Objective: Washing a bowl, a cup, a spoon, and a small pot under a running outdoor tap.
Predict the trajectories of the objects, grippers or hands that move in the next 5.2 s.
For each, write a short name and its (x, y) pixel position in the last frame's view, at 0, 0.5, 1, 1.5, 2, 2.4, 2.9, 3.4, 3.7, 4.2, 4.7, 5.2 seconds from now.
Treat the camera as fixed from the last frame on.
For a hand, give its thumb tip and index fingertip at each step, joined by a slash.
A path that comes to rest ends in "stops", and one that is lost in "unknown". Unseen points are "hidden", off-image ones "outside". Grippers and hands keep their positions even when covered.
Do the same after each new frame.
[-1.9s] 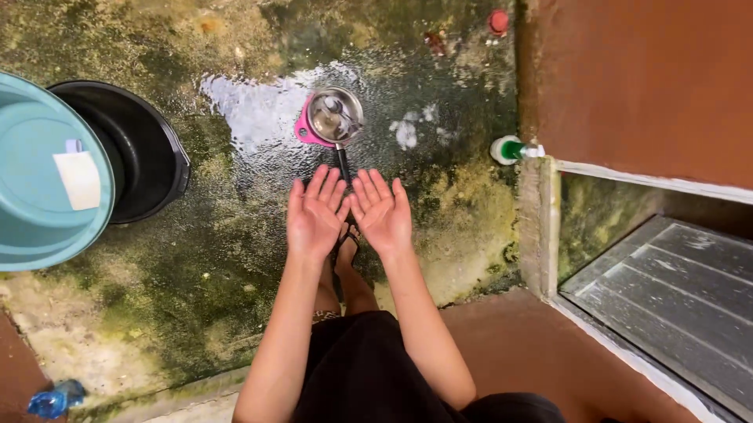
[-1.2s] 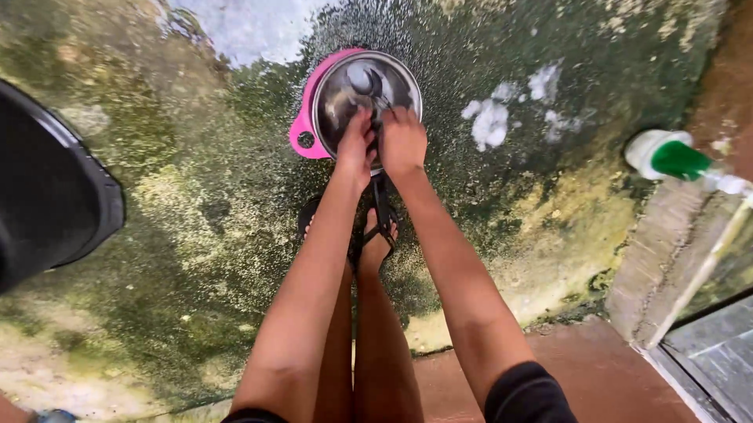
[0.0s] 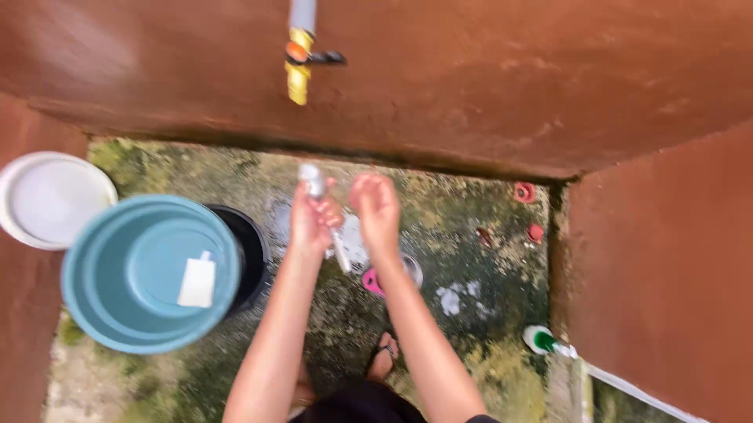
plain metal spoon: (325, 215) (328, 183) (329, 178) (324, 150) (312, 96) (313, 75) (322, 103) (323, 134) (323, 133) (338, 141) (336, 141) (325, 135)
black tap lever with orange cap: (320, 56) (355, 95) (346, 89) (363, 42) stops
left hand: (304, 183)/(328, 186) (310, 145)/(334, 146) (311, 136)/(338, 135) (319, 138)/(315, 144) (303, 129)/(307, 113) (316, 125)/(326, 128) (318, 151)/(321, 159) (295, 118)/(319, 114) (319, 119)/(322, 113) (329, 89)/(342, 84) (296, 78)/(314, 106) (311, 117)/(316, 108)
right hand: (361, 189)/(360, 184) (377, 111)/(379, 95) (382, 110)/(374, 100) (334, 154)/(330, 159) (315, 92)/(306, 89) (317, 60)/(309, 47) (320, 121)/(316, 110) (331, 162)/(328, 154) (334, 156)/(322, 153) (340, 160)/(329, 156) (340, 159)/(335, 150) (335, 159)/(327, 155)

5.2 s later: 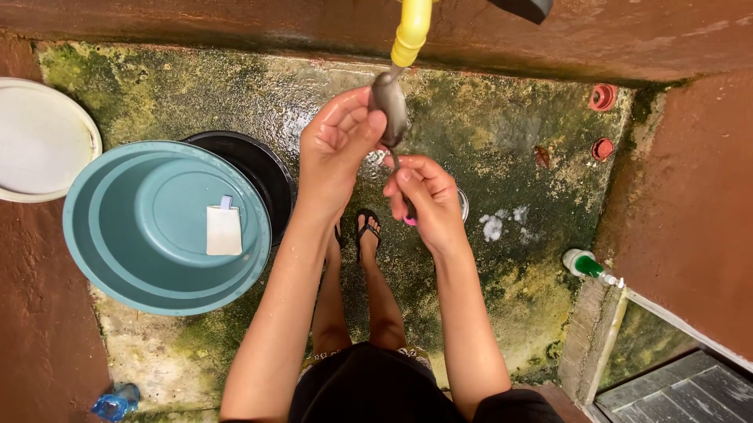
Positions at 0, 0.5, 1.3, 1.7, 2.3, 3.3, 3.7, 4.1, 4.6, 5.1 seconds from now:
plain metal spoon: (392, 139) (387, 21) (384, 131) (381, 157) (381, 122) (379, 125) (389, 149) (389, 150) (389, 171) (392, 151)
black tap lever with orange cap: (520, 7) (520, 7) (520, 7) (520, 7) (520, 7) (520, 7) (463, 42) (479, 87) stops
left hand: (374, 118)/(379, 93) (339, 80)/(358, 52) (370, 117)/(382, 93) (373, 111)/(394, 118) (362, 132)/(377, 107) (382, 142)/(399, 136) (386, 163)/(404, 162) (386, 177)/(396, 162) (390, 192)/(395, 180) (365, 190)/(370, 181)
right hand: (404, 171)/(390, 163) (385, 40)/(369, 28) (394, 162)/(376, 159) (381, 190)/(371, 172) (389, 152)/(380, 170) (422, 163)/(430, 145) (489, 81)/(474, 66) (430, 180)/(425, 165) (389, 213)/(377, 208) (405, 182)/(397, 173)

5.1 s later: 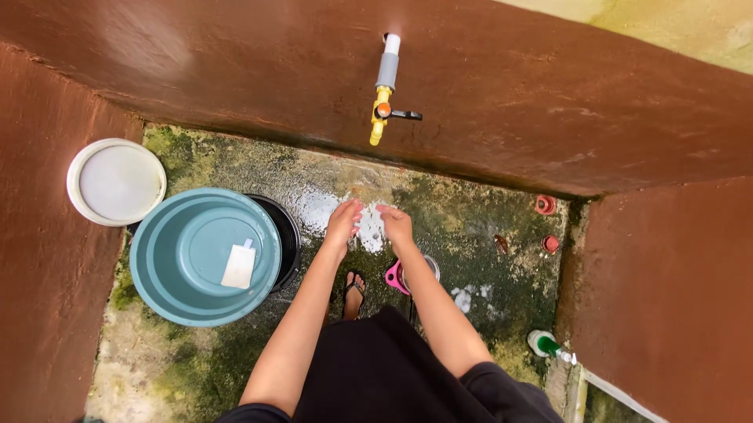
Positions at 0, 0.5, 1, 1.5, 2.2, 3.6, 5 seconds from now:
plain metal spoon: (376, 183) (379, 181) (388, 185) (250, 326) outside outside hidden
left hand: (356, 200)/(359, 200) (356, 196)/(359, 195) (335, 218)/(341, 216) (254, 338)/(260, 323) outside outside (515, 378)/(536, 369)
right hand: (384, 209)/(379, 204) (385, 208)/(378, 201) (390, 208)/(387, 204) (277, 332)/(272, 348) outside outside (612, 399)/(583, 377)

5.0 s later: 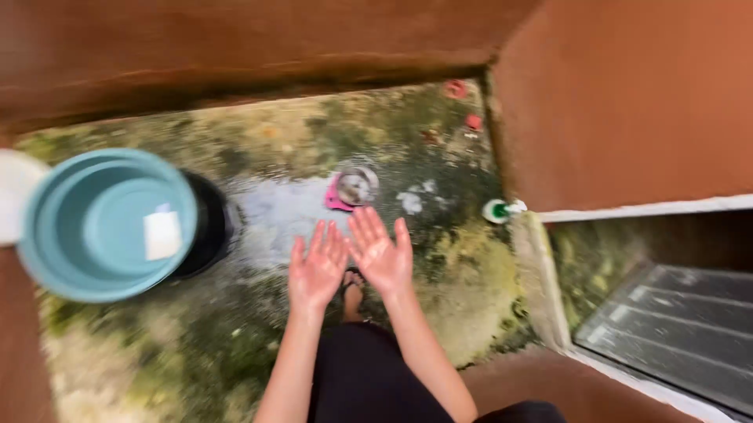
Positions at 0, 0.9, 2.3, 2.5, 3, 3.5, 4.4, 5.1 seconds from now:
metal spoon with ornate handle: hidden (380, 173) (302, 110) (293, 88) (304, 47) (276, 24) (288, 48) (270, 17)
left hand: (297, 236)/(321, 221) (364, 175)/(372, 180) (293, 73)/(300, 77) (269, 45)/(288, 47) outside (265, 9)/(271, 3) (268, 23)/(278, 25) (250, 17)/(262, 15)
right hand: (401, 222)/(368, 211) (389, 186)/(386, 187) (326, 82)/(324, 76) outside outside outside (290, 47)/(291, 44) outside/(257, 1)

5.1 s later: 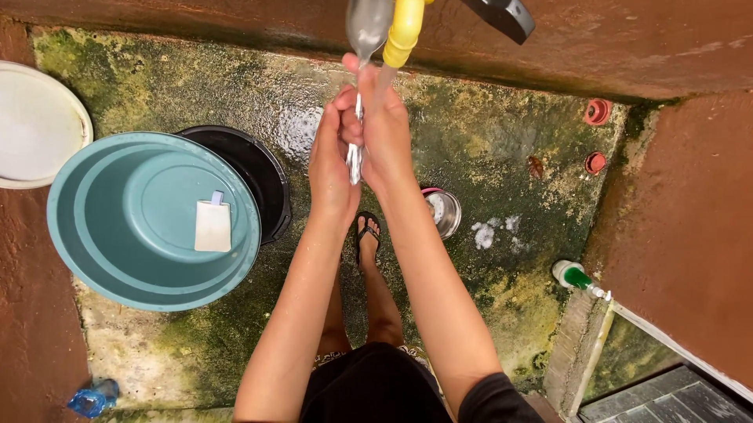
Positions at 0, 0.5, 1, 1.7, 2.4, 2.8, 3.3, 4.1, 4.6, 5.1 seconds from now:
metal spoon with ornate handle: (360, 88) (383, 162) (370, 177) (375, 126) (389, 86) (377, 48) (382, 101) (419, 140) (375, 158) (375, 65)
black tap lever with orange cap: (500, 14) (500, 14) (529, 22) (546, 27) stops
left hand: (327, 111)/(349, 91) (374, 144)/(391, 146) (363, 156)/(374, 150) (373, 143)/(358, 114) (372, 57)/(385, 43) (355, 45)/(372, 23) (356, 101)/(379, 84) (373, 49)/(389, 59) (369, 102)/(376, 84) (377, 84)/(372, 49)
right hand: (369, 77)/(346, 69) (385, 165)/(385, 156) (525, 54)/(511, 44) (380, 142)/(378, 125) (392, 142)/(376, 142) (388, 60)/(370, 79) (384, 155)/(368, 140) (422, 180)/(401, 182) (390, 183)/(372, 180) (384, 86)/(363, 84)

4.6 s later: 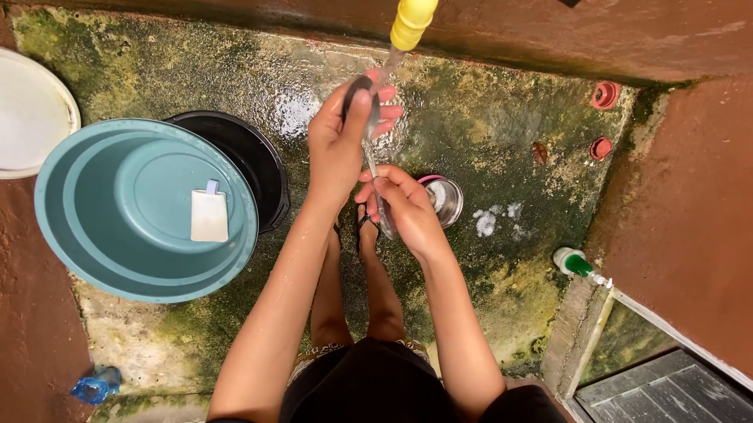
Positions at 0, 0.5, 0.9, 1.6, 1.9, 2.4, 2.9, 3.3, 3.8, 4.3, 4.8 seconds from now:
metal spoon with ornate handle: (369, 150) (368, 50) (383, 101) (379, 145) (375, 147) (373, 139) (369, 136) (372, 128) (376, 119) (354, 193) (173, 357)
left hand: (362, 90)/(369, 71) (370, 72)/(364, 33) (379, 104)/(391, 99) (379, 160)/(397, 151) (387, 170)/(391, 161) (359, 167)/(366, 150) (347, 168)/(355, 153) (343, 171)/(352, 157) (349, 172)/(359, 159) (338, 216)/(339, 193) (194, 368)/(186, 359)
right hand: (385, 175)/(367, 172) (378, 72)/(356, 70) (400, 153)/(398, 141) (417, 161)/(420, 143) (384, 181)/(376, 164) (374, 163)/(362, 154) (372, 155)/(363, 142) (374, 151)/(366, 145) (379, 150)/(364, 154) (356, 187)/(332, 193) (170, 366)/(161, 368)

